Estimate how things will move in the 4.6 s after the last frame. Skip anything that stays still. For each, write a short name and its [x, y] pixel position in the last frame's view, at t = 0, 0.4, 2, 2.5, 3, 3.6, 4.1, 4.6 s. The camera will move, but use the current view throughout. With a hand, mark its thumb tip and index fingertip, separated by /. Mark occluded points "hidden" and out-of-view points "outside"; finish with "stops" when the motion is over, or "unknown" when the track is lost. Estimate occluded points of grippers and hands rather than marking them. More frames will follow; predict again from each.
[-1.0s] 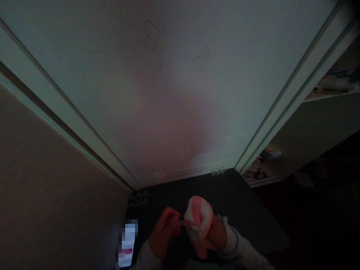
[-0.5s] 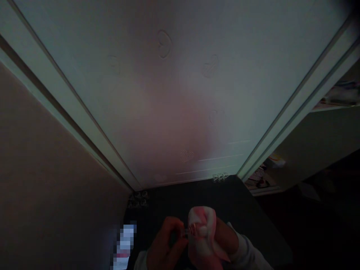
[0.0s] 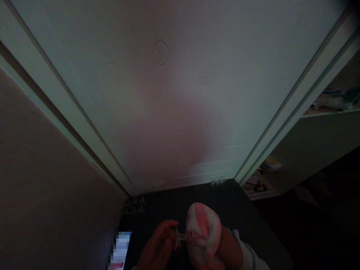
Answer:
pink and white striped cloth: [203, 230] [204, 232] hidden hidden [198, 236] stops
small clear stemmed glass: [186, 238] [186, 244] hidden hidden [179, 243] stops
left hand: [170, 235]/[178, 224] [181, 246]/[186, 240] unknown
right hand: [186, 241]/[178, 242] [196, 252]/outside unknown

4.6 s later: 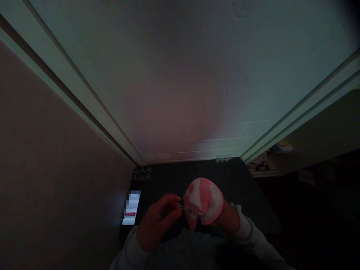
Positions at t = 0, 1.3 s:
right hand: [203, 229]/[197, 224] [207, 227]/[201, 217]

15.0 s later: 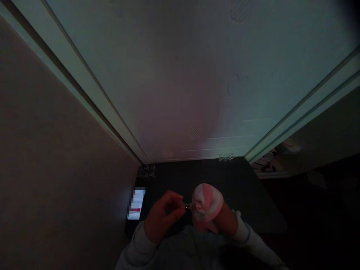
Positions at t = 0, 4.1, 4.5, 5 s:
left hand: [185, 211]/[183, 201] [184, 208]/[185, 200] [183, 197]/[182, 203] [184, 206]/[186, 193]

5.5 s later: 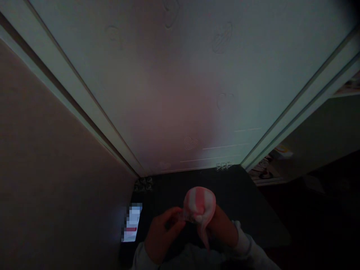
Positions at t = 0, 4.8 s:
pink and white striped cloth: [200, 208] [197, 218]
small clear stemmed glass: [187, 217] [181, 222]
left hand: [184, 222]/[185, 213] [175, 222]/[177, 217]
right hand: [192, 217]/[193, 218] [188, 223]/[189, 226]

